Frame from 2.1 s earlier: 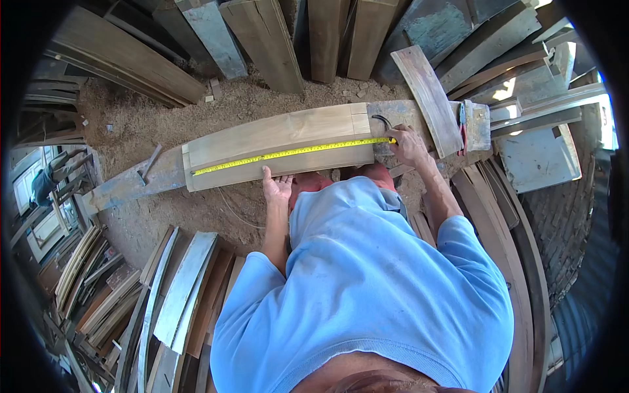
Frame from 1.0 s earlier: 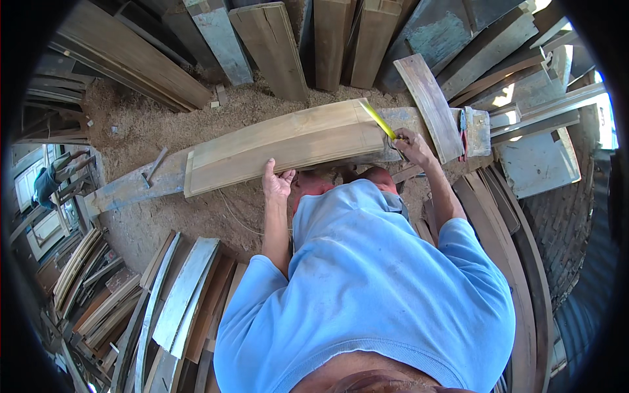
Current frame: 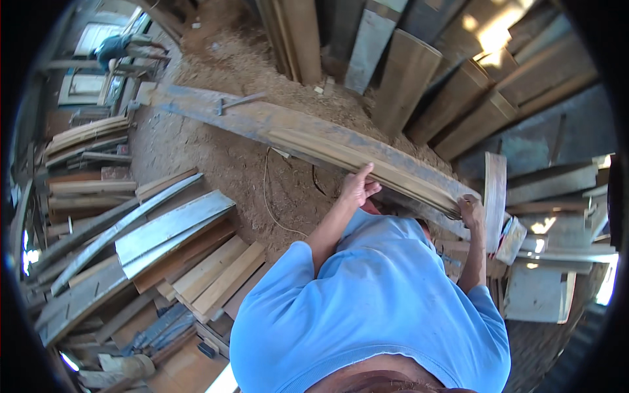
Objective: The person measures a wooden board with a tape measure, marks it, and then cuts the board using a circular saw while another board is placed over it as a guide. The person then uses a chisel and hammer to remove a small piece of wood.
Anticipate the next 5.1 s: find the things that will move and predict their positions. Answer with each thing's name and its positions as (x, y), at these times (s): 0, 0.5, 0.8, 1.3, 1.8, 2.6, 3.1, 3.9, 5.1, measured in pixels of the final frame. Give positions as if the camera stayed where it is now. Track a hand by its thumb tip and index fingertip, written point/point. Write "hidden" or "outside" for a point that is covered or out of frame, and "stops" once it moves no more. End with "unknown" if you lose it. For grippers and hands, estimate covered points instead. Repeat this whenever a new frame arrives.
light wooden board with tenon ends: (369, 169) (360, 153) (356, 159) (352, 164) (352, 164) (347, 166) (343, 163) (344, 163) (343, 154)
yellow and black tape measure: (464, 204) (455, 197) (448, 192) (451, 204) (451, 204) (433, 195) (430, 183) (425, 209) (410, 183)
left hand: (370, 163)/(371, 171) (376, 158)/(378, 167) (306, 137)/(295, 135) (302, 149)/(294, 136) (304, 147)/(295, 136) (313, 172)/(317, 160) (282, 165)/(304, 150) (272, 142)/(301, 127) (276, 135)/(303, 126)
right hand: (458, 199)/(461, 198) (437, 197)/(443, 182) (442, 205)/(449, 189) (442, 219)/(448, 201) (444, 217)/(449, 199) (422, 204)/(432, 182) (421, 193)/(423, 183) (413, 210)/(416, 204) (402, 194)/(412, 177)

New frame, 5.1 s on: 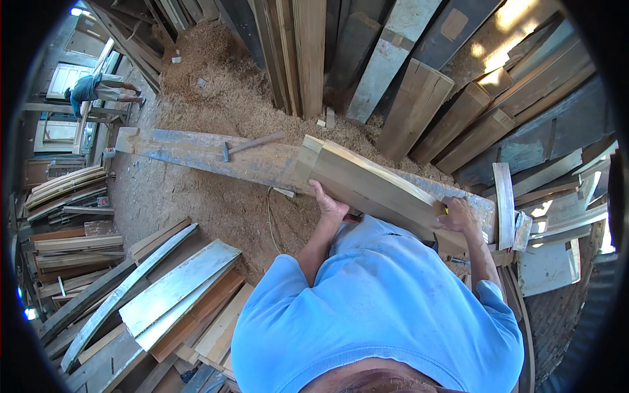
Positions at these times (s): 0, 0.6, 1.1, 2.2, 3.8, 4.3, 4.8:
light wooden board with tenon ends: (378, 193) (341, 114) (344, 98) (347, 82) (353, 126) (347, 129) (367, 118)
yellow and black tape measure: (445, 209) (439, 170) (398, 178) (370, 163) (411, 123) (405, 125) (438, 98)
left hand: (308, 182)/(328, 168) (252, 98)/(270, 77) (265, 39)/(291, 18) (309, 8)/(341, 8) (361, 31)/(391, 62) (330, 15)/(373, 39) (353, 12)/(397, 30)
right hand: (441, 221)/(445, 204) (423, 179)/(431, 164) (384, 183)/(399, 168) (355, 170)/(359, 142) (361, 132)/(384, 66) (366, 118)/(373, 71) (406, 83)/(410, 55)

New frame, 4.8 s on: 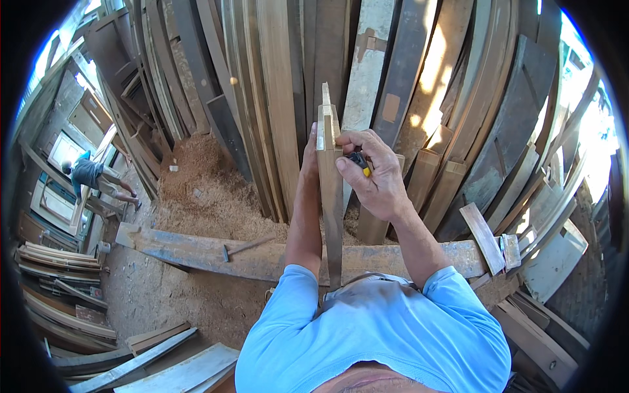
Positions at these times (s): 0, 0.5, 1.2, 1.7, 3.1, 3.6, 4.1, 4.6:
light wooden board with tenon ends: (331, 196) (340, 185) (329, 179) (325, 185) (295, 186) (306, 185) (323, 176) (363, 170)
yellow and black tape measure: (360, 163) (364, 163) (352, 149) (379, 164) (344, 180) (364, 203) (391, 248) (405, 272)
left hand: (312, 125)/(343, 130) (324, 129)/(349, 130) (334, 203)/(322, 173) (290, 196)/(282, 176) (243, 170)/(254, 162) (280, 178)/(273, 169) (284, 173)/(269, 162) (332, 169)/(313, 152)
right hand: (339, 161)/(340, 145) (355, 140)/(350, 136) (329, 153)/(325, 133) (364, 165)/(367, 149) (322, 186)/(326, 179) (357, 187)/(357, 185) (400, 257)/(408, 252) (399, 256)/(409, 248)

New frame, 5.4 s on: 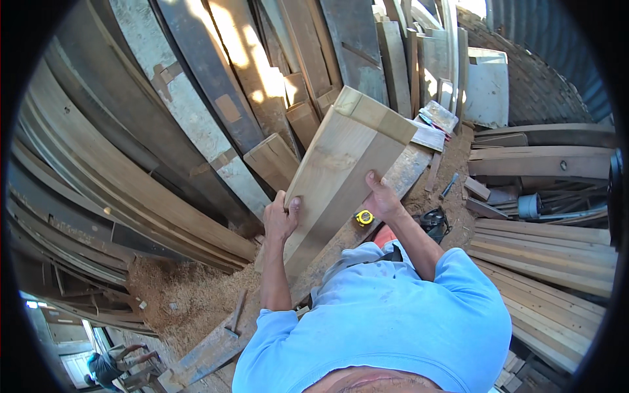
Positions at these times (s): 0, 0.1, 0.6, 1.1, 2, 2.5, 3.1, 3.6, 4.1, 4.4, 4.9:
light wooden board with tenon ends: (329, 187) (336, 195) (332, 259) (308, 281) (312, 274) stops
metal try square: hidden hidden hidden (415, 291) (415, 291) (415, 291) (415, 291) (418, 307) (445, 271) (352, 249) (344, 247)
left hand: (299, 199)/(287, 203) (305, 202)/(292, 206) (305, 257)/(292, 264) (291, 270)/(283, 276) (278, 272)/(268, 272) (264, 272)/(259, 276) (235, 273)/(238, 267) (234, 275)/(235, 274) (274, 266)/(266, 259) (286, 259)/(281, 262) (289, 260)/(285, 263)
right hand: (369, 174)/(357, 165) (372, 183)/(360, 176) (369, 237)/(359, 241) (342, 262)/(338, 269) (381, 293)/(377, 295) (404, 316)/(402, 319) (427, 294)/(430, 290) (430, 310)/(433, 310) (434, 288)/(434, 284) (364, 269)/(364, 268) (356, 264)/(355, 264)

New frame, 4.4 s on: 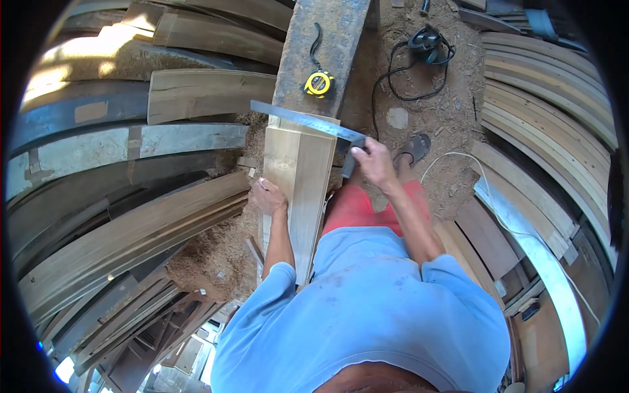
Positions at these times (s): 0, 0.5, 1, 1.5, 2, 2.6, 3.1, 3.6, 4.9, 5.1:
metal try square: (329, 128) (321, 126) (321, 128) (319, 129) (321, 128) (318, 130) (320, 129) (320, 128) (345, 129) (347, 152)
right hand: (357, 150)/(358, 147) (345, 145)/(345, 143) (345, 148)/(342, 143) (345, 148)/(340, 143) (346, 148)/(340, 143) (343, 149)/(338, 142) (345, 149)/(339, 142) (347, 147)/(342, 142) (320, 192)/(330, 183) (313, 193)/(316, 187)

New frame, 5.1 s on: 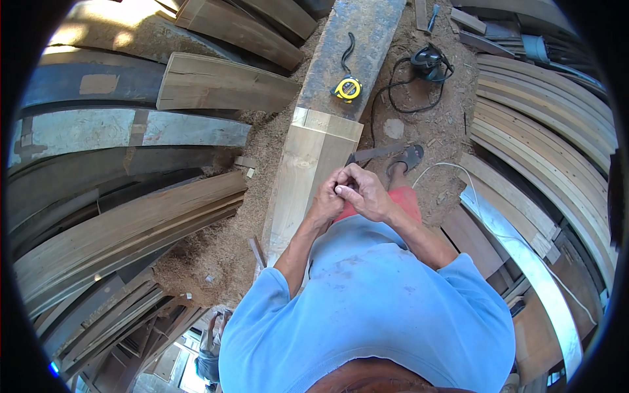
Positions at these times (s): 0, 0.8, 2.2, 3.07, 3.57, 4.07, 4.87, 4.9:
light wooden board with tenon ends: (307, 182) (307, 182) (319, 190) (308, 193) stops
metal try square: (368, 154) (306, 137) (315, 135) (316, 135) (376, 107) (438, 174) (465, 127) (465, 127)
left hand: (351, 185)/(352, 171) (305, 158)/(293, 133) (312, 159)/(311, 133) (310, 158)/(309, 132) (319, 145)/(300, 118) (339, 149)/(332, 136) (339, 177)/(311, 162) (328, 180)/(298, 169)
right hand: (342, 189)/(344, 183) (355, 153)/(355, 138) (370, 150)/(372, 137) (361, 159)/(360, 146) (404, 152)/(404, 150) (435, 181)/(433, 189) (442, 147)/(441, 150) (434, 143)/(434, 145)

